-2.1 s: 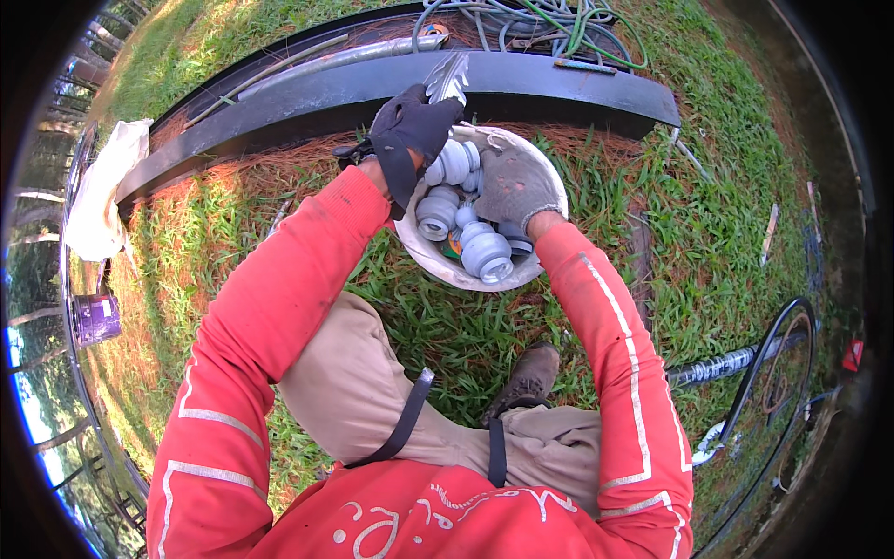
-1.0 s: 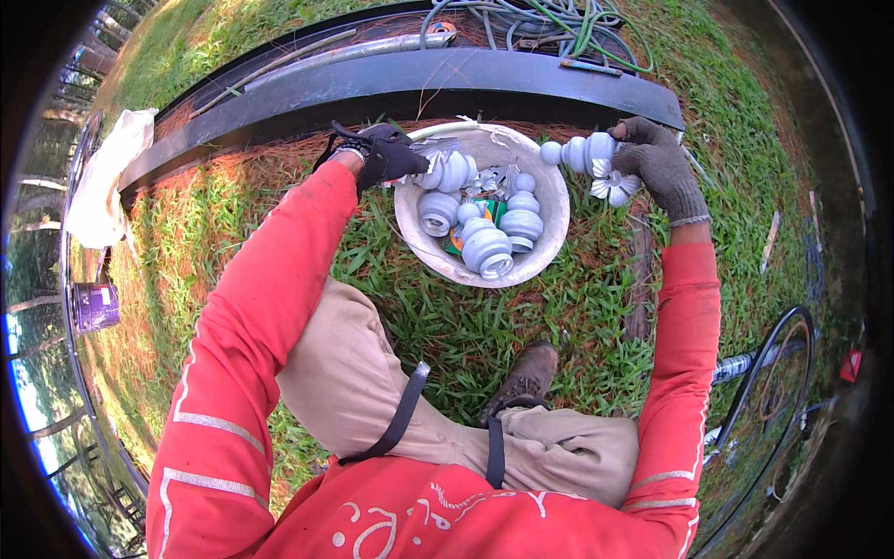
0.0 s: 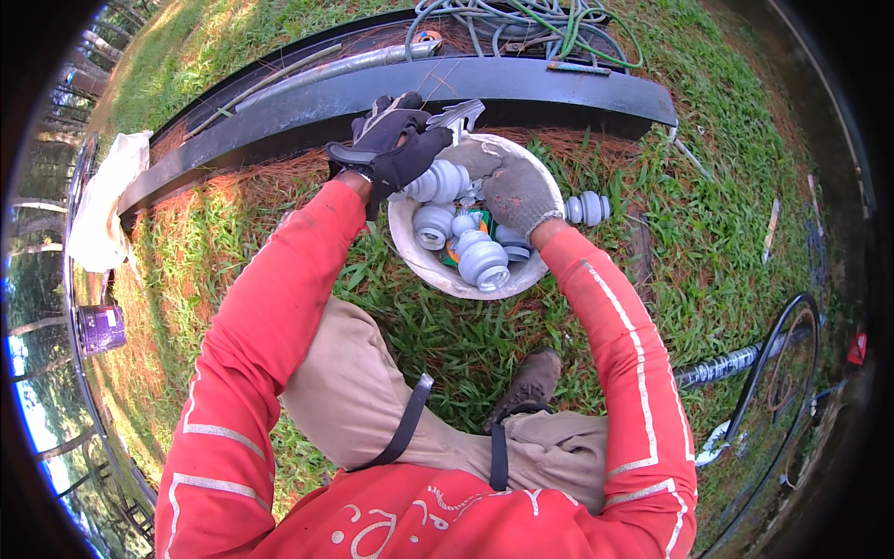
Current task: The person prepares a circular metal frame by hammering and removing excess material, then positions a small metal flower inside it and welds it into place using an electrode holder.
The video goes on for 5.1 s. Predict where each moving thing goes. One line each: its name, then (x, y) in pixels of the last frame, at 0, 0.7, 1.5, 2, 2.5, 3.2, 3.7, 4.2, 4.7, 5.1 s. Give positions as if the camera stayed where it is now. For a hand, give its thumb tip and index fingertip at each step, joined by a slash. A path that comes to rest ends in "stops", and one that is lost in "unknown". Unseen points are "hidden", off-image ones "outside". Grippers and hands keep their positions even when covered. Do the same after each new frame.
short silver metal leaf: (458, 116) (462, 116) (479, 114) (464, 189) (481, 137) (458, 92) (474, 164) (538, 213) hidden hidden
short silver metal leaf: hidden hidden (516, 179) (500, 151) (491, 129) (466, 84) (486, 158) (551, 209) hidden hidden
left hand: (450, 142)/(430, 125) (452, 129)/(439, 121) (477, 142)/(481, 130) (491, 175)/(508, 152) (470, 157)/(478, 137) (440, 107)/(458, 111) (455, 111)/(465, 143) (501, 222)/(504, 223) unknown
right hand: (499, 190)/(498, 189) (546, 186)/(543, 181) (552, 148)/(543, 142) (528, 139)/(527, 117) (554, 184)/(552, 164) (559, 181)/(558, 157) (513, 167)/(509, 144) (578, 224)/(559, 209) unknown

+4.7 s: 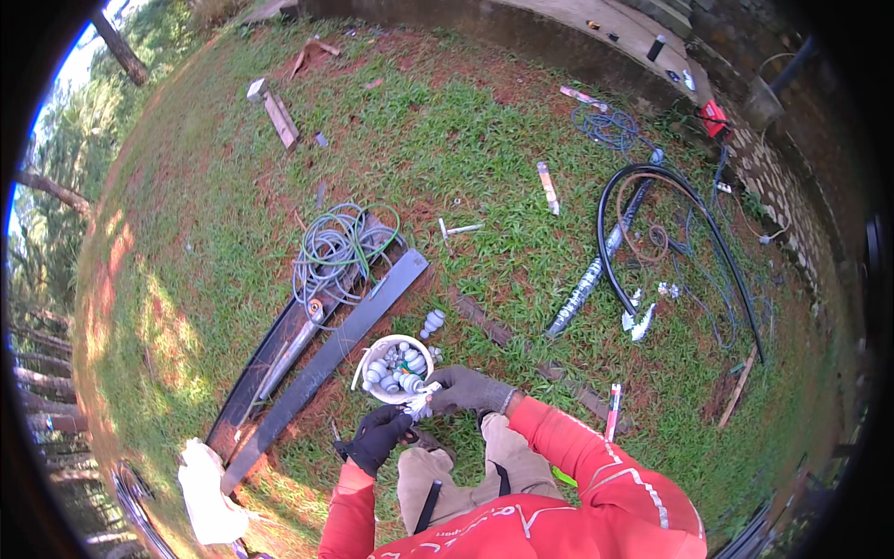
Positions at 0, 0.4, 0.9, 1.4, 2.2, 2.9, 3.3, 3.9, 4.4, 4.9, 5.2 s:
short silver metal leaf: (420, 401) (398, 381) (499, 382) (674, 359) (701, 310) (745, 240) (749, 238) (775, 265) (750, 279) (753, 270) (745, 260)
short silver metal leaf: (425, 395) (402, 374) (501, 374) (672, 353) (698, 307) (743, 239) (747, 238) (773, 266) (750, 281) (751, 274) (744, 263)
green-handled hammer: hidden hidden (736, 365) (736, 365) (736, 365) (736, 365) (736, 365) (736, 365) (728, 373) (736, 365) (744, 325)
left hand: (409, 417)/(413, 418) (392, 401)/(401, 397) (481, 404)/(486, 398) (665, 373)/(665, 374) (697, 318)/(700, 322) (744, 246)/(746, 251) (748, 243)/(751, 246) (778, 270)/(774, 272) (758, 287)/(753, 285) (757, 277)/(756, 279) (750, 266)/(751, 269)
right hand: (429, 398)/(424, 395) (547, 404)/(550, 407) (538, 539)/(534, 545) (618, 527)/(615, 529) (661, 498)/(658, 500) (767, 390)/(765, 393) (762, 380)/(760, 386) (755, 349)/(753, 357) (725, 367)/(724, 377) (736, 363)/(735, 365) (746, 325)/(746, 330)

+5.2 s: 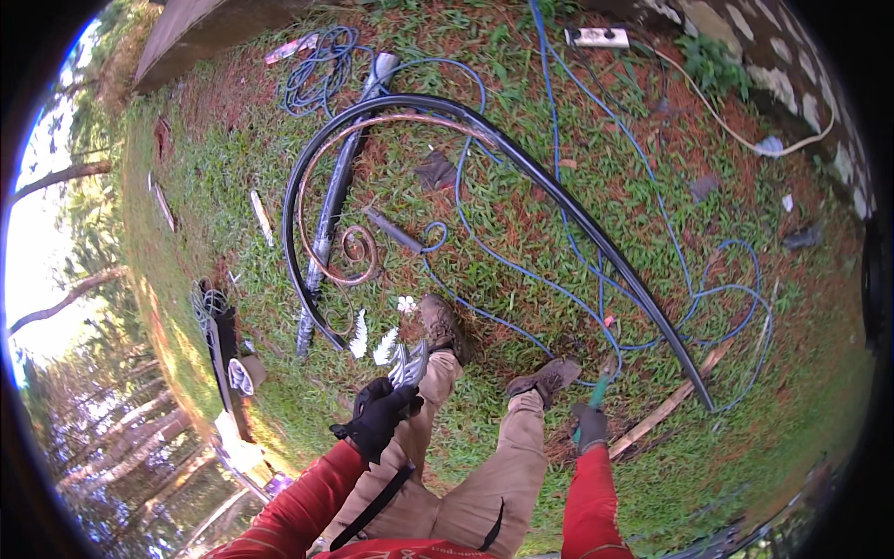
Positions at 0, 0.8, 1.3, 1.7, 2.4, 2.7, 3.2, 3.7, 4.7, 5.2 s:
short silver metal leaf: (402, 366) (276, 375) (301, 287) (331, 207) (335, 180) (334, 178) (334, 182) (331, 184) (332, 183) (362, 166)
short silver metal leaf: (416, 363) (293, 368) (326, 273) (353, 190) (372, 186) stops
green-handled hammer: (601, 387) (383, 241) (449, 191) (445, 172) (449, 177) (423, 175) (341, 173) (336, 169) (364, 157) (411, 150)
left hand: (408, 387)/(405, 395) (291, 386)/(293, 394) (319, 290)/(324, 306) (349, 202)/(356, 213) (337, 182)/(337, 185) (328, 182)/(326, 183) (328, 183)/(329, 184) (337, 189)/(333, 187) (337, 191)/(333, 185) (363, 171)/(363, 173)
right hand: (577, 403)/(579, 408) (367, 285)/(379, 285) (438, 219)/(452, 215) (440, 190)/(448, 180) (442, 198)/(451, 189) (415, 199)/(421, 186) (350, 183)/(340, 164) (348, 181)/(336, 164) (371, 173)/(364, 154) (411, 169)/(412, 154)

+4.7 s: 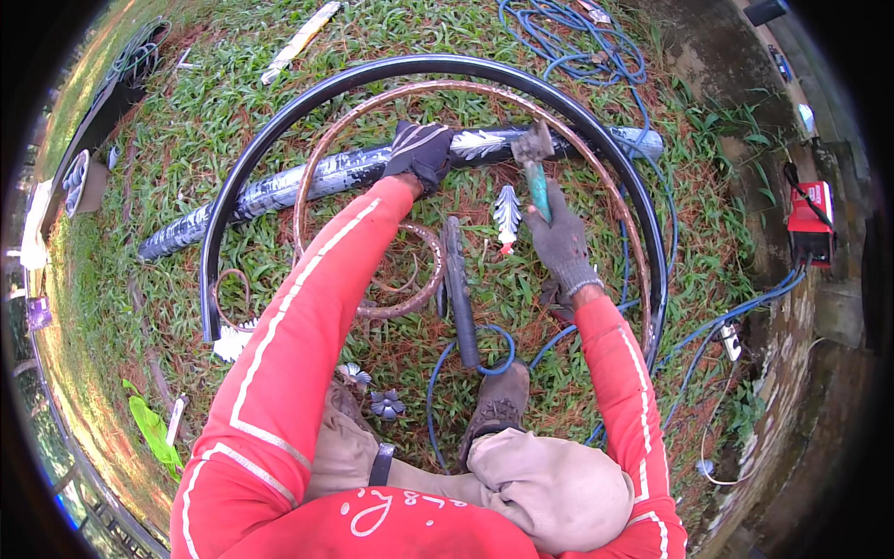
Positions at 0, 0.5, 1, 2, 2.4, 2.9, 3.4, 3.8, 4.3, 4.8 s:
short silver metal leaf: (474, 143) (542, 192) (524, 179) stops
short silver metal leaf: (507, 214) (507, 214) (493, 188) (469, 146) (467, 137) (463, 142) (466, 142) (481, 140) (469, 144) (506, 136)
green-handled hammer: (535, 175) (565, 233) (565, 234) (569, 237) (546, 181) (497, 155) (491, 152) (475, 156) (502, 159) (567, 254)
left hand: (453, 154)/(455, 140) (527, 194)/(512, 187) (510, 230)/(520, 212) (455, 137)/(453, 131) (441, 140)/(435, 132) (447, 132)/(432, 122) (459, 153)/(454, 135) (463, 154)/(452, 136) (460, 153)/(453, 134) (481, 149)/(477, 132)
right hand: (532, 210)/(549, 180) (558, 261)/(565, 242) (556, 261)/(562, 240) (559, 265)/(569, 244) (540, 224)/(566, 186) (503, 200)/(517, 158) (501, 191)/(515, 149) (492, 203)/(499, 160) (512, 198)/(522, 159) (555, 284)/(573, 260)

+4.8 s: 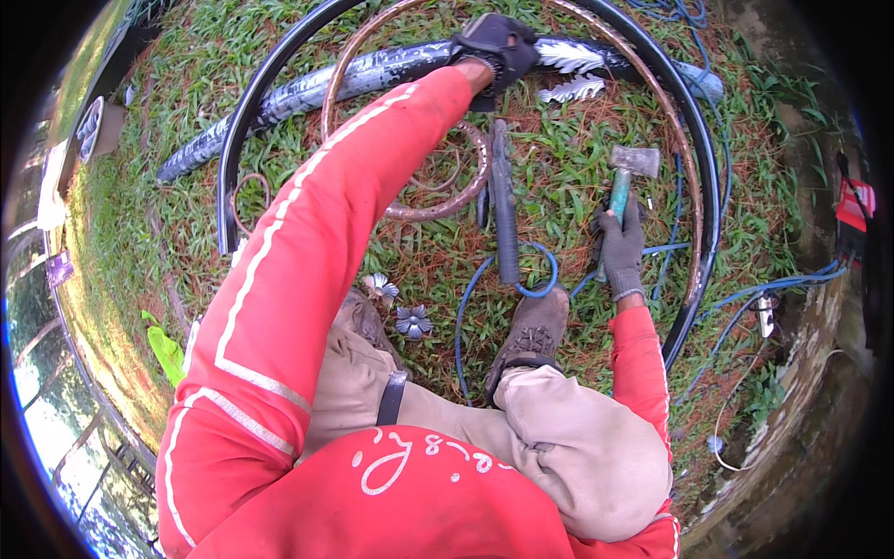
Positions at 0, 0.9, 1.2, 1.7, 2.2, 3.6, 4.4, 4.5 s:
short silver metal leaf: (566, 56) (592, 94) stops
green-handled hammer: (623, 184) (632, 190) (626, 186) (619, 188) (625, 188) (545, 51) (551, 62) (552, 62)
long curved silver metal leaf: (240, 253) (240, 253) (276, 238) (221, 267) (416, 2) (487, 29) (485, 41) (486, 44)
left hand: (542, 57)/(538, 41) (254, 219)/(251, 226) (303, 255)/(292, 235) (261, 273)/(249, 252) (420, 4)/(429, 2) (476, 78)/(493, 69) (502, 89)/(499, 97) (502, 100)/(494, 106)
right hand: (608, 214)/(628, 193) (613, 215)/(635, 194) (613, 214)/(639, 193) (605, 216)/(636, 194) (606, 214)/(634, 196) (553, 92)/(566, 58) (552, 100)/(569, 70) (557, 103)/(573, 71)

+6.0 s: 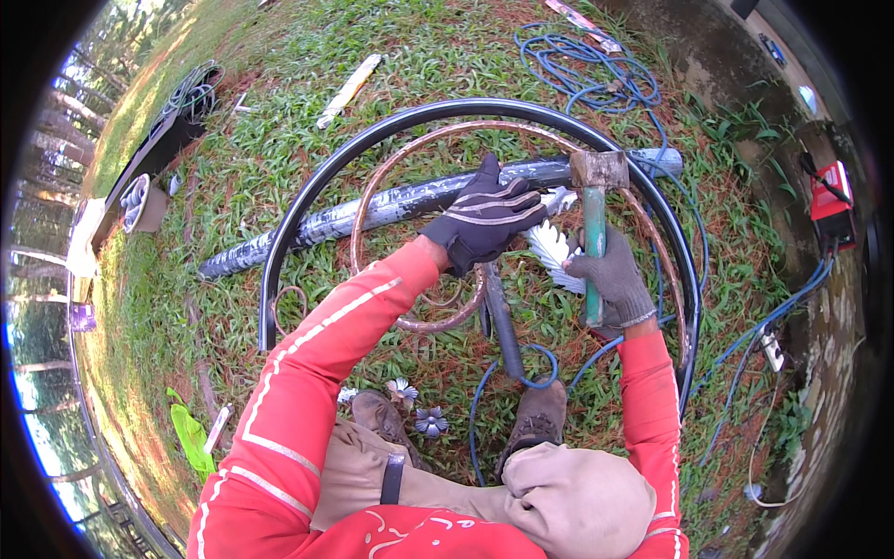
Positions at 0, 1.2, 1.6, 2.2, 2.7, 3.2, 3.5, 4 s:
green-handled hammer: (595, 210) (547, 195) (522, 168) (492, 183) (510, 186) (522, 174) (541, 200) (594, 275)
long curved silver metal leaf: (553, 252) (485, 177) (485, 175) (494, 177) (489, 179) (486, 177) (488, 178) (469, 158)
left hand: (517, 226)/(548, 206) (451, 191)/(452, 173) (450, 192)/(452, 174) (454, 199)/(451, 180) (453, 190)/(449, 182) (452, 192)/(449, 185) (453, 196)/(446, 186) (428, 174)/(428, 156)
right hand: (569, 264)/(581, 240) (550, 229)/(564, 200) (525, 205)/(537, 162) (510, 218)/(509, 179) (520, 219)/(526, 181) (528, 211)/(538, 176) (540, 233)/(550, 201) (588, 303)/(604, 276)

